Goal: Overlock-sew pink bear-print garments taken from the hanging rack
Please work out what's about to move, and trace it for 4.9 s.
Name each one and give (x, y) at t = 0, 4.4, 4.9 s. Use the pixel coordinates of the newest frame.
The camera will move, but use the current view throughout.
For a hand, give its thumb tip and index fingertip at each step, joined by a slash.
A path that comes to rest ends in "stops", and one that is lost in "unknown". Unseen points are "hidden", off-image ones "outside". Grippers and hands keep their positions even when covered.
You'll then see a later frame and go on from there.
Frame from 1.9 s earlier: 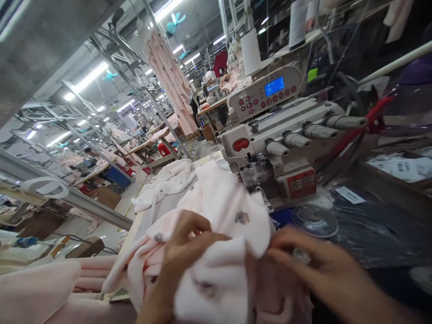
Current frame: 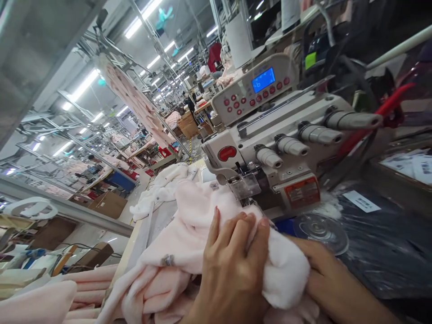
pink bear-print fleece garment: (206, 248) outside hidden
left hand: (268, 258)/(270, 225) outside unknown

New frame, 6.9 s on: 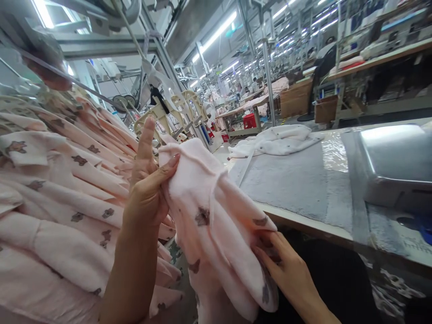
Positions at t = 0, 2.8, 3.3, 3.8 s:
pink bear-print fleece garment: (213, 225) (368, 289) (310, 217) (299, 212)
left hand: (184, 156)/(156, 120) outside (278, 193)/(287, 192) (246, 173)/(246, 165)

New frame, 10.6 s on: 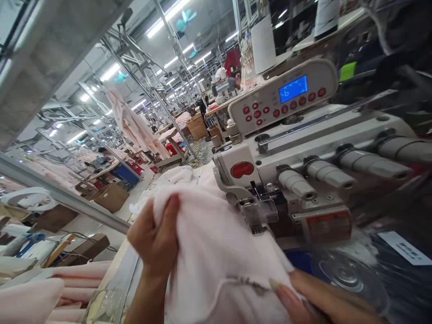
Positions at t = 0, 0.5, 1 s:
pink bear-print fleece garment: (216, 252) (222, 236) (229, 265)
left hand: (174, 197)/(167, 214) (252, 263)/(278, 249) (183, 298)/(183, 299)

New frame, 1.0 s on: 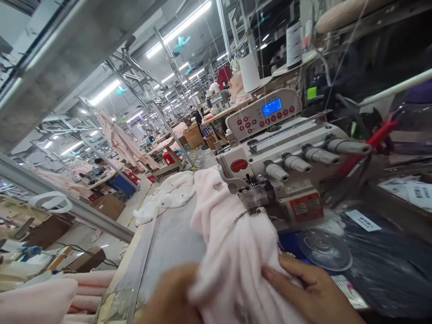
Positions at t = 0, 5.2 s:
pink bear-print fleece garment: (233, 248) (193, 316)
right hand: (264, 272)/(264, 288) outside

